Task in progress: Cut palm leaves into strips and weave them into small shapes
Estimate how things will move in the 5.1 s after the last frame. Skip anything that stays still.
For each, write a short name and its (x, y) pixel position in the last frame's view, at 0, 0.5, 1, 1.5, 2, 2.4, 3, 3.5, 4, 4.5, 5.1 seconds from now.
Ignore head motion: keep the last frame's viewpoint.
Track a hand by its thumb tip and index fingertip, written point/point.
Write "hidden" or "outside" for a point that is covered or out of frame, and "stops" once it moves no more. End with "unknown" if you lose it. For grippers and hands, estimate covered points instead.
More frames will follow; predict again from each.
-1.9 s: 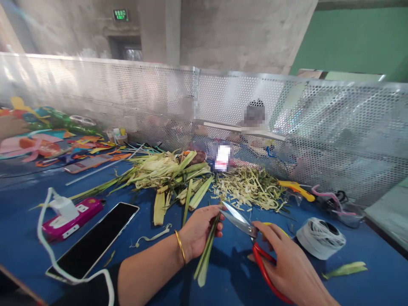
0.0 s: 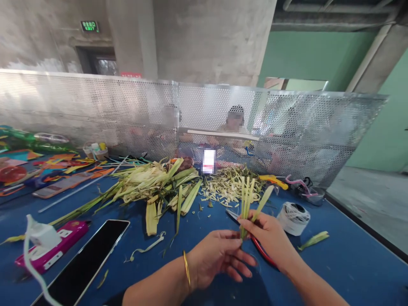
palm leaf split into strips: (246, 211) (243, 222) (238, 216) (237, 217) (245, 219) (241, 223) (226, 230) stops
left hand: (247, 241)/(248, 242) (248, 249)/(251, 251) (245, 236)/(246, 244) (246, 245)/(249, 251) (246, 239)/(248, 251) (241, 234)/(246, 247) (229, 223)/(232, 230) (234, 225)/(237, 234) (228, 223)/(232, 225) (233, 226)/(236, 232) (228, 223)/(235, 233)
right hand: (239, 219)/(239, 224) (235, 228)/(236, 235) (241, 219)/(244, 231) (238, 226)/(238, 224) (241, 221)/(244, 231) (241, 223)/(244, 229) (228, 266)/(224, 261) (243, 228)/(241, 233) (236, 247)/(225, 241) (233, 254)/(222, 245) (239, 250)/(234, 252)

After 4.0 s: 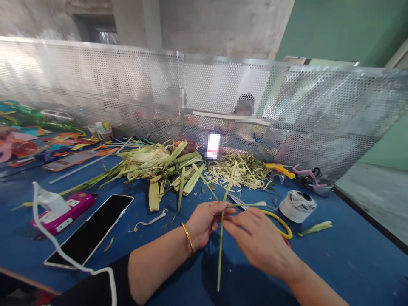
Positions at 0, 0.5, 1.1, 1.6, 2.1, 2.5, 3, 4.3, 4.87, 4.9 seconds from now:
palm leaf split into strips: (224, 210) (223, 212) (225, 212) (221, 211) (240, 211) (240, 216) (240, 210) (245, 215) (235, 215) (235, 215)
left hand: (228, 205)/(232, 207) (233, 208)/(236, 214) (228, 205)/(234, 215) (226, 202)/(232, 209) (238, 206)/(241, 221) (239, 210)/(239, 214) (237, 212)/(240, 213) (241, 224)/(249, 222) (233, 209)/(229, 207) (233, 209)/(230, 207)
right hand: (235, 228)/(224, 222) (231, 233)/(221, 224) (238, 230)/(232, 231) (224, 234)/(219, 228) (243, 206)/(246, 216) (239, 206)/(242, 217) (237, 206)/(240, 219) (244, 208)/(243, 215) (247, 225)/(235, 217) (246, 228)/(235, 222)

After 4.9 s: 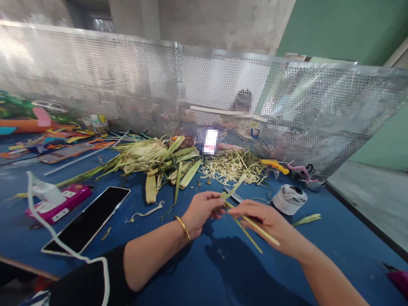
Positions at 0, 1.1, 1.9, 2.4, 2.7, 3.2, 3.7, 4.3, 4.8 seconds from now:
palm leaf split into strips: (229, 207) (233, 210) (240, 226) (241, 233) (232, 212) (232, 211) (226, 203) (224, 204) (220, 202)
left hand: (227, 201)/(224, 199) (232, 211)/(233, 210) (243, 239)/(243, 241) (247, 243)/(242, 244) (239, 215)/(234, 218) (239, 213)/(233, 217) (235, 206)/(232, 208) (228, 204)/(230, 205) (224, 191)/(225, 200)
right hand: (239, 218)/(229, 212) (236, 214)/(244, 224) (237, 204)/(243, 212) (247, 192)/(247, 198) (243, 209)/(249, 219) (238, 208)/(239, 217) (225, 223)/(216, 218) (221, 238)/(216, 238) (231, 211)/(231, 206)

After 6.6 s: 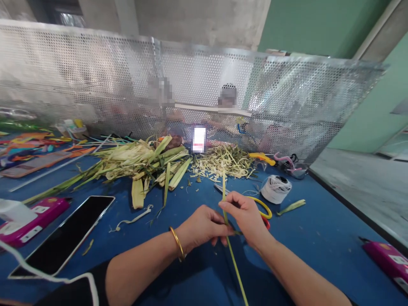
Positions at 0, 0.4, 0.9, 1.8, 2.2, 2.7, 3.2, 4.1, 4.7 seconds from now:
palm leaf split into strips: (227, 226) (220, 212) (218, 210) (212, 200) (212, 201) (213, 204) (211, 205) (228, 202) (223, 207)
left hand: (237, 232)/(231, 241) (226, 203)/(226, 218) (219, 203)/(221, 210) (217, 199)/(215, 200) (218, 198)/(219, 199) (220, 205)/(219, 201) (219, 204)/(217, 201) (225, 200)/(231, 202) (229, 206)/(229, 211)
right hand: (219, 202)/(225, 209) (229, 209)/(226, 212) (231, 202)/(229, 209) (227, 207)/(226, 218) (227, 203)/(222, 200) (215, 224)/(212, 231) (212, 227)/(207, 234) (234, 193)/(235, 197) (231, 191)/(236, 209)

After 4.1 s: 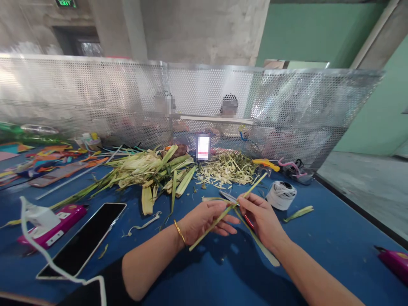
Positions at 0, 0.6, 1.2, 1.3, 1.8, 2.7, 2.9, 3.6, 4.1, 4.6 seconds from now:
palm leaf split into strips: (233, 207) (228, 213) (227, 224) (219, 216) (211, 208) (226, 211) (226, 209) (227, 212) (231, 211) (218, 203)
left hand: (230, 205)/(236, 208) (234, 211)/(234, 217) (232, 213)/(234, 230) (223, 204)/(230, 217) (211, 195)/(218, 199) (226, 204)/(231, 213) (226, 212)/(232, 212) (226, 212)/(227, 214) (231, 220)/(232, 220) (220, 203)/(220, 203)
right hand: (238, 198)/(239, 202) (236, 197)/(241, 214) (230, 214)/(230, 219) (228, 219)/(227, 225) (220, 224)/(217, 225) (227, 207)/(230, 211) (227, 206)/(230, 211) (230, 213)/(224, 214) (233, 205)/(235, 215) (231, 210)/(232, 215)

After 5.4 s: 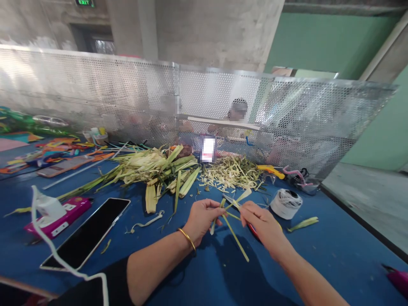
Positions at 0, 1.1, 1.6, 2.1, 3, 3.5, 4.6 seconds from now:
palm leaf split into strips: (226, 211) (238, 223) (239, 236) (239, 241) (223, 215) (224, 217) (228, 220)
left hand: (226, 210)/(223, 211) (235, 226)/(238, 227) (244, 240)/(244, 246) (250, 247)/(244, 255) (231, 217)/(226, 225) (232, 216)/(226, 219) (237, 218)/(232, 222)
right hand: (240, 208)/(245, 228) (236, 209)/(238, 217) (252, 195)/(255, 203) (247, 197)/(247, 204) (228, 227)/(221, 227) (221, 239)/(221, 247) (241, 207)/(235, 215)

